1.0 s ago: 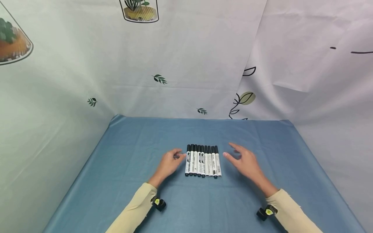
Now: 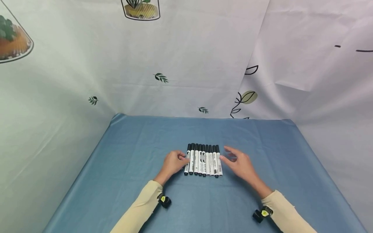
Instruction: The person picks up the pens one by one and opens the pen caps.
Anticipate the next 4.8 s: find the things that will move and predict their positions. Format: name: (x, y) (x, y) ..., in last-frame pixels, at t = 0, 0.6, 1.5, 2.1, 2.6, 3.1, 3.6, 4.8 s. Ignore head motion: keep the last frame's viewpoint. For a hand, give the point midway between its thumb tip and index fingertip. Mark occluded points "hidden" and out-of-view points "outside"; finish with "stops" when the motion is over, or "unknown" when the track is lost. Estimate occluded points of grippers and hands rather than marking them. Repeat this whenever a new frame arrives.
white marker pen: (188, 161) (187, 159) (196, 163) (196, 169) (194, 170) (193, 171) (187, 167) (154, 142)
black pen cap: (189, 147) (195, 145) (208, 156) (210, 164) (210, 166) (211, 168) (227, 156) (241, 154)
left hand: (185, 160) (185, 158) (192, 166) (194, 173) (194, 173) (194, 174) (187, 170) (149, 142)
right hand: (220, 153) (220, 152) (210, 154) (206, 167) (206, 169) (207, 170) (225, 157) (238, 156)

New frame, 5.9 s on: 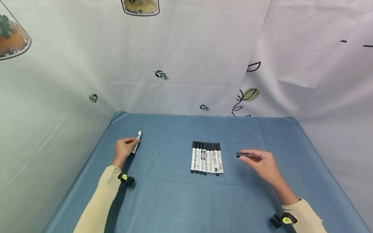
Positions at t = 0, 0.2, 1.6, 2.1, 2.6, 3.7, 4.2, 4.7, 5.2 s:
black pen cap: (242, 155) (243, 155) (256, 142) (265, 137) (269, 134) (268, 137) stops
left hand: (132, 140) (132, 142) (129, 143) (130, 143) (130, 143) (129, 143) (128, 137) (153, 133) (178, 146)
right hand: (240, 157) (240, 157) (257, 142) (267, 139) (272, 137) (271, 138) (275, 136) (268, 136) (253, 143)

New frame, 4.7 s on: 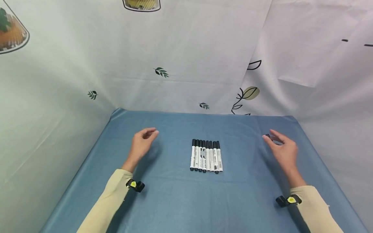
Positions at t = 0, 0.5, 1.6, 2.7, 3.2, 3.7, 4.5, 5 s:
white marker pen: (193, 156) (193, 156) (191, 155) (184, 151) (191, 154) (194, 163) (194, 170) (194, 170)
black pen cap: (194, 142) (194, 142) (192, 142) (190, 137) (199, 147) (208, 157) (211, 168) (211, 168)
left hand: (153, 131) (177, 144) (188, 153) (182, 151) (187, 157) (193, 167) (195, 174) (195, 174)
right hand: (268, 135) (252, 141) (232, 154) (234, 153) (230, 151) (219, 153) (207, 172) (206, 172)

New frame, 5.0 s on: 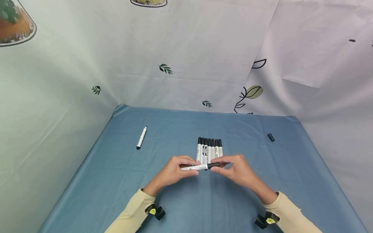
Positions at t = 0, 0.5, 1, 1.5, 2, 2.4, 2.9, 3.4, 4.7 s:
white marker pen: (196, 168) (196, 170) (196, 170) (197, 170) (198, 169) (196, 169) (197, 164) (184, 156) (130, 136)
black pen cap: (213, 166) (214, 169) (214, 169) (215, 169) (215, 169) (214, 169) (223, 163) (234, 158) (250, 156)
left hand: (197, 171) (197, 174) (197, 174) (198, 174) (198, 173) (197, 173) (197, 168) (183, 159) (126, 133)
right hand: (208, 169) (209, 172) (210, 173) (211, 173) (211, 171) (210, 172) (220, 167) (232, 160) (249, 158)

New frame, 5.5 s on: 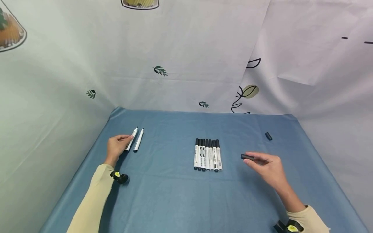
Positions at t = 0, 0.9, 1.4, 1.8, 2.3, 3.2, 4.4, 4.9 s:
white marker pen: (132, 138) (135, 141) (140, 140) stops
black pen cap: (247, 157) (247, 154) (252, 150) (262, 142) (273, 135) (276, 131) (271, 135) (272, 136)
left hand: (126, 137) (129, 139) (128, 138) (128, 139) (126, 137) (142, 141) (151, 148) (159, 144)
right hand: (245, 159) (246, 157) (252, 152) (262, 144) (274, 136) (279, 132) (276, 134) (275, 135)

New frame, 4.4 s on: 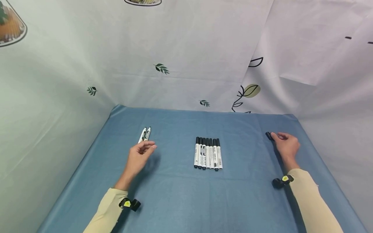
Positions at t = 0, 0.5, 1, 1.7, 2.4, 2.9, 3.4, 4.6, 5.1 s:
white marker pen with black cap: (196, 153) (196, 153) (196, 153) (196, 153) (194, 152) (194, 152) (191, 149) (199, 160) (200, 169)
left hand: (151, 146) (159, 142) (176, 144) (195, 150) (190, 150) (191, 152) (188, 150) (194, 165) (196, 172)
right hand: (277, 134) (276, 134) (258, 146) (237, 157) (237, 157) (238, 158) (238, 158) (223, 153) (211, 165)

